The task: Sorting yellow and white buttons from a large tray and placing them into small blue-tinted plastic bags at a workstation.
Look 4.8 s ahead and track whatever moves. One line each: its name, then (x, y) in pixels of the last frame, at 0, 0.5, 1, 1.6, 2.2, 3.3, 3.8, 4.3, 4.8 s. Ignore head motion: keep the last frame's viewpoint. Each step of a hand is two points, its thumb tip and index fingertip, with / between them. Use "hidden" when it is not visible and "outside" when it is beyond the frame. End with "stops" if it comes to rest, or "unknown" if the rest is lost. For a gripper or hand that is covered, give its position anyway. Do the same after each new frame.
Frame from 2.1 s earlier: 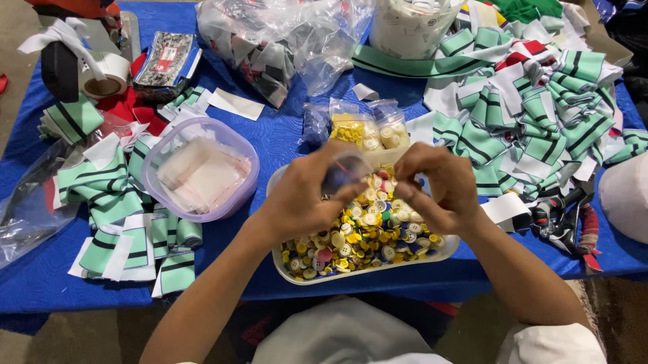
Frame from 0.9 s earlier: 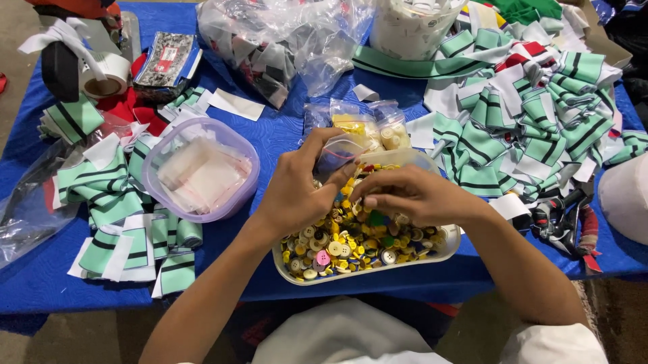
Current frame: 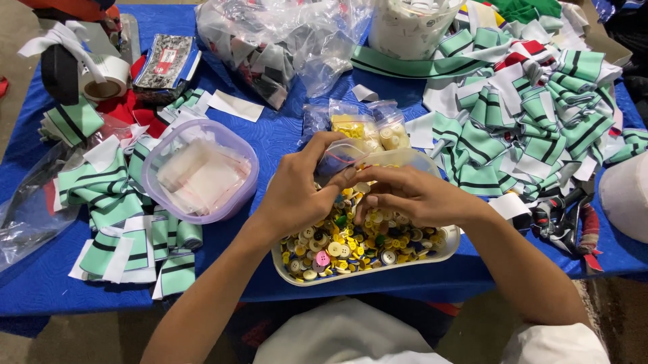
small clear zip bag of blue buttons: (337, 161) (332, 157) (332, 158) (330, 154) (346, 171) (333, 160) (335, 162) (338, 164) (337, 167)
left hand: (355, 170)/(352, 141) (347, 165)/(348, 138) (348, 164)/(348, 139) (351, 159)/(347, 134) (363, 180)/(359, 166) (358, 170)/(352, 154) (359, 175)/(356, 150) (360, 177)/(361, 151) (360, 176)/(363, 150)
right hand: (368, 197)/(339, 187) (389, 200)/(345, 178) (372, 186)/(342, 179) (377, 188)/(350, 173) (393, 163)/(386, 149) (399, 215)/(375, 208) (385, 216)/(366, 212) (380, 201)/(366, 199) (391, 192)/(374, 184)

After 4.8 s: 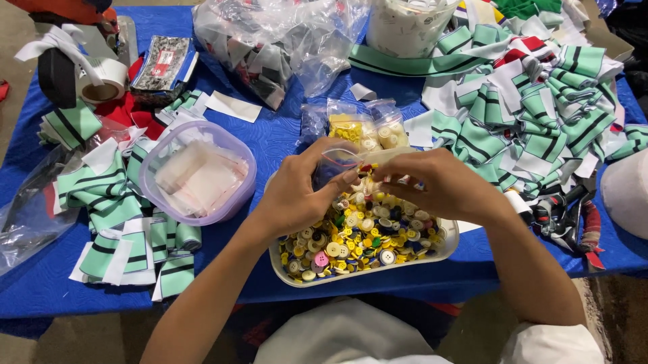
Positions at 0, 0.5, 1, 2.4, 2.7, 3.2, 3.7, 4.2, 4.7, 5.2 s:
small clear zip bag of blue buttons: (335, 168) (337, 167) (337, 167) (350, 190) (340, 169) (343, 151) (334, 151) (339, 164) (351, 184) (344, 185)
left hand: (358, 176)/(360, 151) (355, 174)/(362, 148) (354, 176)/(362, 150) (371, 216)/(371, 193) (361, 196)/(364, 155) (362, 182)/(354, 151) (353, 173)/(342, 143) (358, 177)/(356, 151) (365, 203)/(365, 182) (365, 199)/(361, 191)
right hand: (390, 193)/(373, 184) (390, 216)/(367, 205) (385, 197)/(356, 186) (383, 182)/(370, 175) (382, 168)/(368, 156) (361, 237)/(344, 220) (363, 223)/(354, 220) (381, 200)/(372, 198) (385, 171)/(376, 167) (376, 189)/(362, 178)

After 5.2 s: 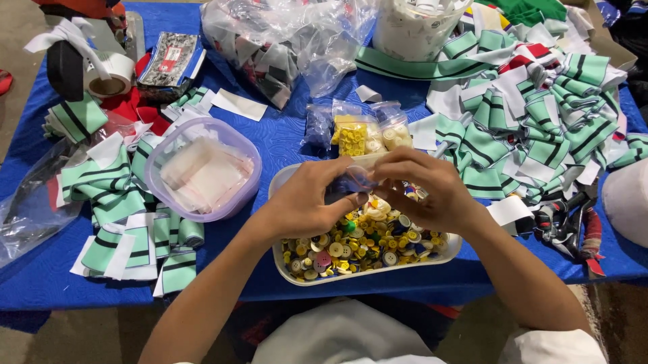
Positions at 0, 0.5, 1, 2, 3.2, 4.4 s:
small clear zip bag of blue buttons: (349, 184) (350, 186) (355, 191) (356, 186) (358, 183) (341, 154)
left hand: (370, 199)/(366, 190) (367, 201)/(366, 199) (374, 217)/(382, 187) (374, 209)/(375, 192) (371, 208)/(375, 190) (368, 175)/(359, 133)
right hand: (380, 189)/(367, 178) (375, 192)/(357, 176) (383, 185)/(363, 176) (380, 185)/(365, 177) (390, 181)/(376, 174) (366, 211)/(347, 208)

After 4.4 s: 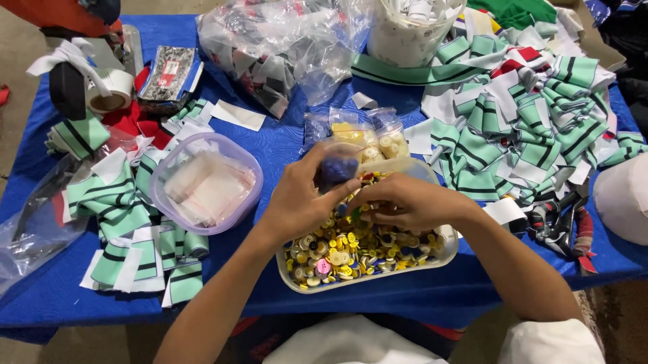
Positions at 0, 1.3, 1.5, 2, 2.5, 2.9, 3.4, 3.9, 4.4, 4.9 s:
small clear zip bag of blue buttons: (339, 165) (345, 184) (352, 196) (353, 189) (348, 181) (343, 180) (343, 178) (342, 177) (341, 175) (348, 185)
left hand: (365, 185)/(356, 143) (370, 197)/(365, 182) (374, 209)/(368, 191) (371, 205)/(368, 185) (367, 194)/(363, 181) (364, 189)/(359, 175) (365, 186)/(359, 175) (364, 185)/(357, 171) (365, 184)/(357, 174) (370, 198)/(362, 185)
right hand: (364, 217)/(346, 215) (384, 224)/(380, 223) (383, 186)/(377, 178) (402, 249)/(386, 215) (368, 248)/(352, 234) (369, 217)/(359, 217) (372, 203)/(350, 216) (373, 215)/(347, 222) (369, 218)/(353, 224) (397, 197)/(387, 196)

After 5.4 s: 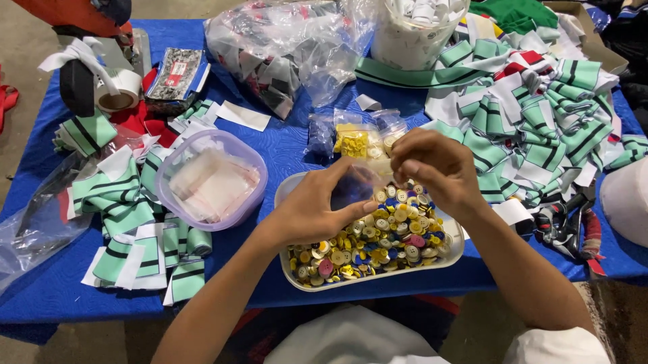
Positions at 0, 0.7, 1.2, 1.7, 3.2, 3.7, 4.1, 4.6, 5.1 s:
small clear zip bag of blue buttons: (356, 185) (343, 165) (343, 165) (361, 195) (341, 168) stops
left hand: (379, 208)/(371, 183) (361, 185)/(353, 155) (361, 181)/(360, 152) (378, 219)/(361, 204) (365, 179)/(358, 169) (366, 176)/(356, 168) (367, 184)/(358, 171) stops
right hand: (405, 166)/(395, 154) (386, 195)/(385, 203) (382, 212)/(368, 210) (398, 193)/(392, 184) (369, 204)/(359, 207) (378, 212)/(360, 205) (373, 204)/(354, 199) (369, 215)/(357, 210) (395, 227)/(382, 225)

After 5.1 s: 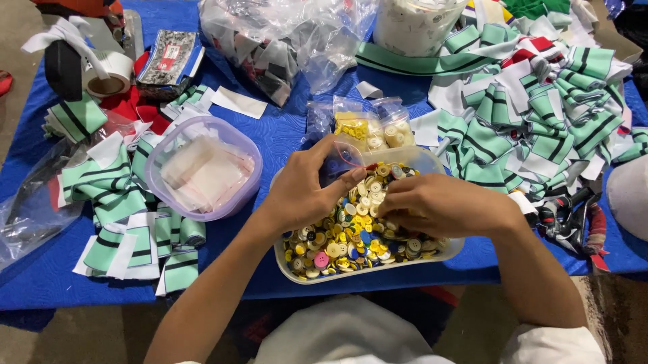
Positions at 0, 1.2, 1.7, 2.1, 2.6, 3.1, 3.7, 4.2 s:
small clear zip bag of blue buttons: (341, 161) (356, 188) (348, 155) (352, 163) (343, 156) (342, 158) (342, 158) (347, 168)
left hand: (366, 173)/(357, 161) (377, 208)/(374, 180) (364, 178)/(360, 140) (370, 187)/(361, 163) (364, 169)/(361, 146) (362, 170)/(361, 147) (362, 169)/(361, 147) (367, 185)/(366, 157)
right hand: (394, 220)/(380, 218) (384, 185)/(377, 181) (360, 222)/(352, 206) (378, 222)/(361, 214) (386, 183)/(365, 182) (384, 192)/(364, 188) (381, 208)/(365, 199) (391, 188)/(382, 177)

